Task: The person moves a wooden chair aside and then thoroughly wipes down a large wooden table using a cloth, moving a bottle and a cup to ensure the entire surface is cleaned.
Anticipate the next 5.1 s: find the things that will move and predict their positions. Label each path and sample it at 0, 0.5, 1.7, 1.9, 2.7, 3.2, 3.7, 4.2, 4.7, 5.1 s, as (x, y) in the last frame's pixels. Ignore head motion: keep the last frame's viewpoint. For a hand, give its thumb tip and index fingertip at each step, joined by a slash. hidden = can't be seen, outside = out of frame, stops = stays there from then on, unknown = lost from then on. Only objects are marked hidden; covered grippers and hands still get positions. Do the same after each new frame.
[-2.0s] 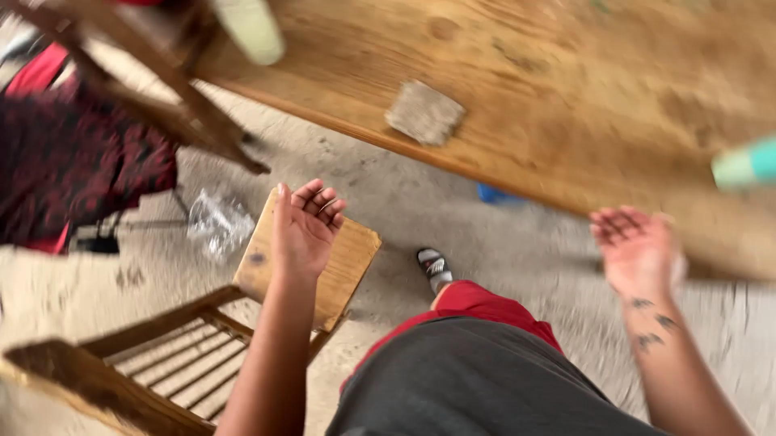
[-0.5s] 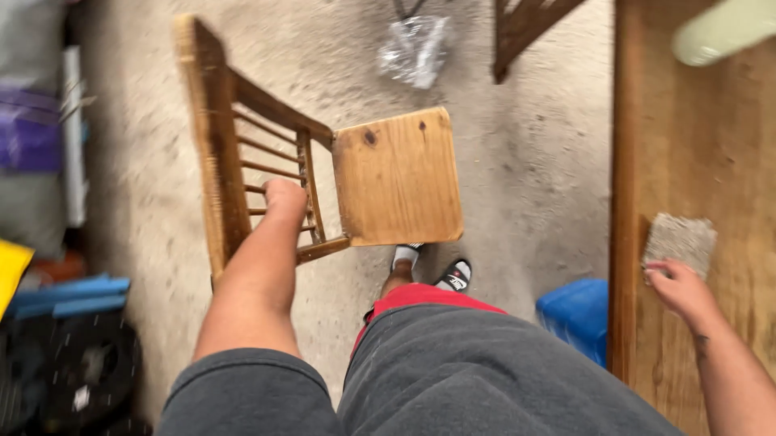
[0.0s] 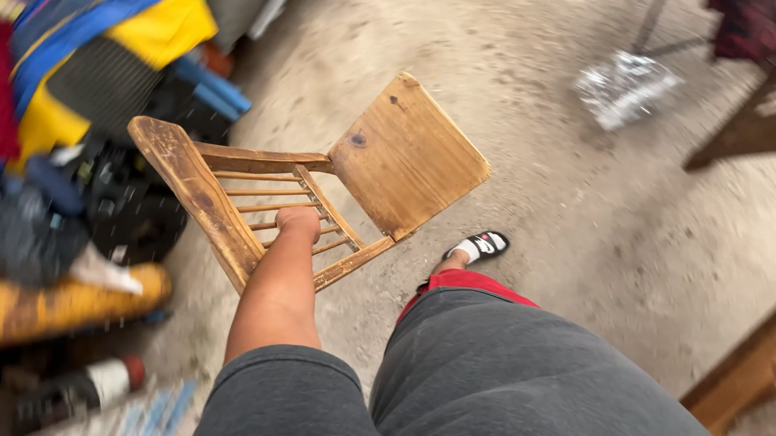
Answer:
light wooden chair with spindle back: (339, 190) (287, 272) (463, 216) (463, 216) (463, 216) (463, 216) hidden hidden hidden hidden
beige cleaning cloth: (775, 425) (775, 425) (775, 425) (775, 425) (775, 409) outside outside outside outside outside
left hand: (313, 228)/(309, 227) (283, 327)/(278, 315) (599, 46)/(606, 49) (714, 66)/(721, 71) (677, 133)/(681, 135) (743, 182)/(718, 205) outside outside/(756, 313) outside outside

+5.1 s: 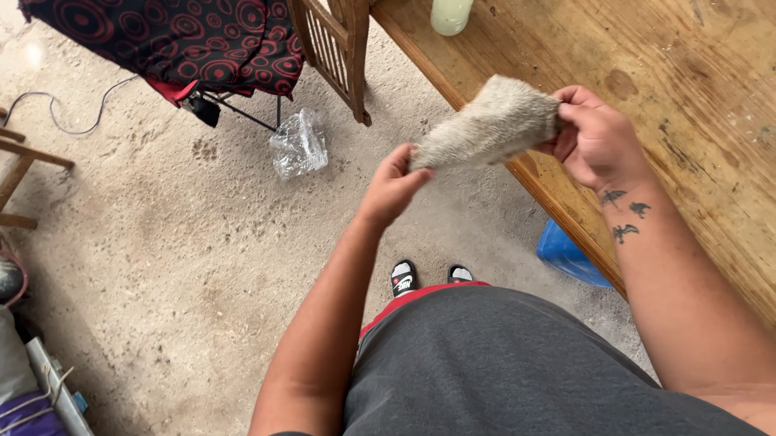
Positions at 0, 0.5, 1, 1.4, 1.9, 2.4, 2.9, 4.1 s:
beige cleaning cloth: (487, 125) (456, 149) (424, 157) (469, 162) (660, 152) (739, 68) (737, 60) (604, 50)
plastic bottle of pale yellow drink: (451, 16) (451, 16) (451, 16) (451, 16) (451, 16) (451, 16) outside outside
left hand: (430, 173)/(431, 162) (359, 149)/(406, 152) (398, 131)/(432, 134) (443, 124)/(458, 138) (461, 58)/(452, 56) outside outside outside
right hand: (561, 107)/(553, 106) (531, 117)/(522, 111) (419, 206)/(421, 193) (510, 182)/(478, 154) (677, 143)/(666, 159) (710, 69)/(743, 78) (729, 60)/(737, 62) (576, 57)/(605, 31)

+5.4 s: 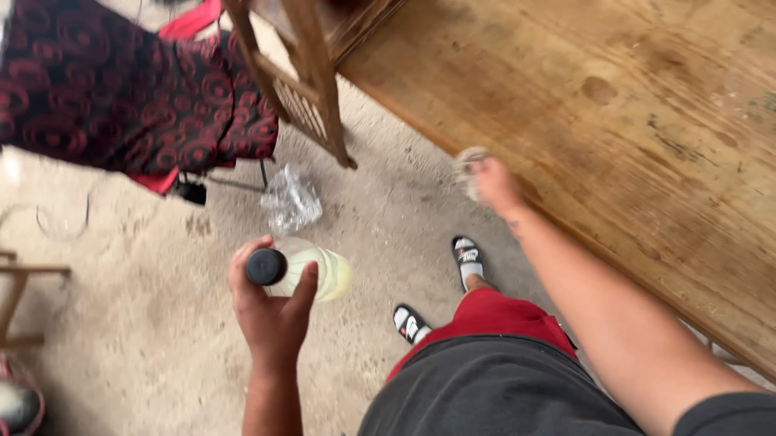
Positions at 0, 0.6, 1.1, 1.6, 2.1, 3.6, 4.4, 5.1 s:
beige cleaning cloth: (473, 172) outside (739, 151) (507, 182) (556, 219) (520, 26) (435, 119) outside
plastic bottle of pale yellow drink: (301, 270) (406, 136) (435, 89) (390, 189) (330, 289) (372, 115) (311, 226) (337, 107)
left hand: (307, 266)/(268, 243) (427, 113)/(401, 81) (459, 64)/(435, 29) (404, 175)/(379, 145) (339, 283)/(308, 255) (379, 92)/(353, 73) (315, 207)/(275, 191) (341, 84)/(310, 62)
right hand: (475, 163)/(473, 169) outside (724, 151)/(753, 140) (494, 191)/(491, 171) (562, 209)/(550, 218) (512, 35)/(506, 14) (438, 105)/(440, 117) outside

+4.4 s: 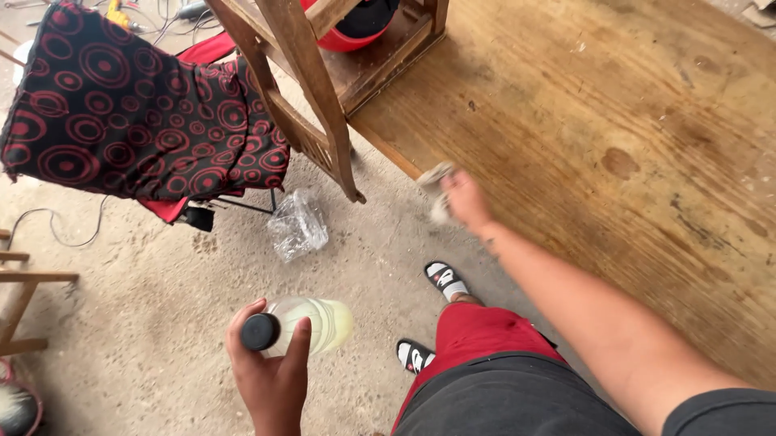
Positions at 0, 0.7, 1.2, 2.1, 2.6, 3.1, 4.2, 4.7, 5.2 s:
beige cleaning cloth: (440, 191) (539, 51) (469, 69) (464, 106) (513, 21) (434, 51) (426, 51) (388, 143) (520, 42)
plastic bottle of pale yellow drink: (299, 327) (340, 176) (347, 177) (315, 250) (346, 206) (351, 194) (354, 215) (356, 208) (368, 208)
left hand: (302, 323)/(261, 306) (340, 182)/(309, 160) (353, 184)/(324, 166) (322, 252)/(287, 235) (353, 210)/(316, 199) (362, 199)/(327, 187) (366, 221)/(331, 209) (366, 215)/(335, 198) (378, 215)/(345, 199)
right hand: (444, 178)/(445, 189) (544, 43)/(538, 48) (470, 76)/(467, 51) (475, 111)/(469, 110) (519, 24)/(516, 12) (438, 62)/(421, 55) (431, 61)/(422, 44) (393, 142)/(380, 148) (523, 48)/(518, 39)

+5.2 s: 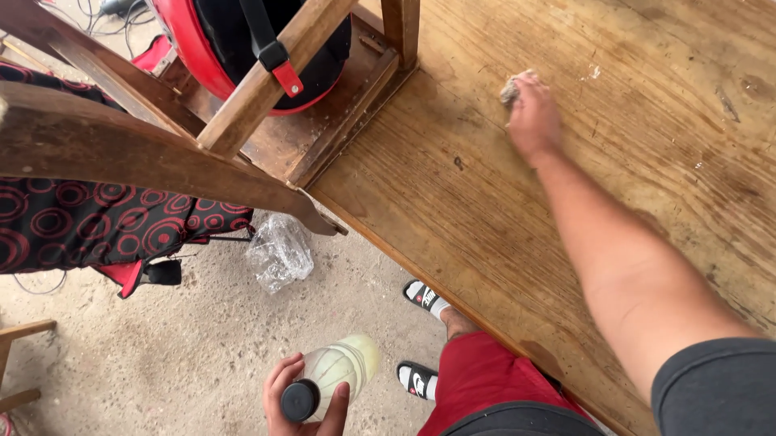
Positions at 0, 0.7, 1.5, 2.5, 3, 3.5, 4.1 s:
beige cleaning cloth: (517, 90) (438, 185) (423, 290) outside outside (618, 152) (425, 315)
plastic bottle of pale yellow drink: (332, 374) (322, 387) (311, 428) (396, 214) hidden hidden (421, 205)
left hand: (346, 383)/(301, 367) (331, 410)/(284, 391) outside (394, 197)/(362, 170) unknown
right hand: (520, 100)/(513, 83) (461, 195)/(432, 173) (437, 300)/(417, 281) outside (772, 54)/(773, 26) (612, 172)/(608, 147) (442, 326)/(422, 307)

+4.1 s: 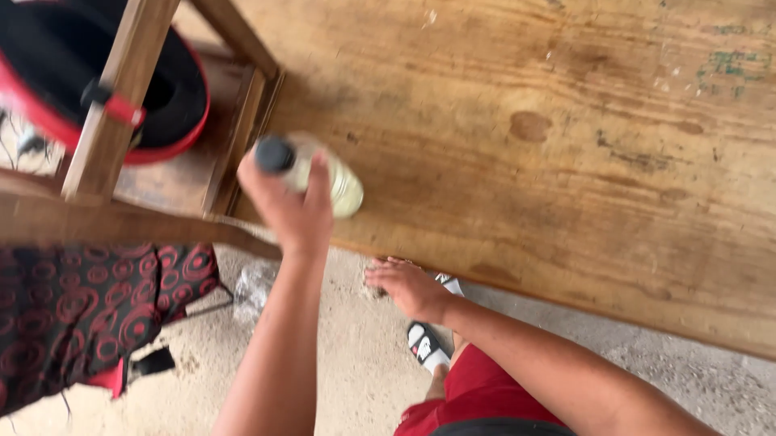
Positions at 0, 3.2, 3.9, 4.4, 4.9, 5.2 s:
beige cleaning cloth: (375, 280) outside outside (506, 37) (493, 1) outside
plastic bottle of pale yellow drink: (312, 177) (340, 187) (340, 187) (340, 187) hidden hidden
right hand: (394, 283)/(369, 274) outside (571, 7)/outside (487, 60)/(474, 48) (502, 11)/outside outside

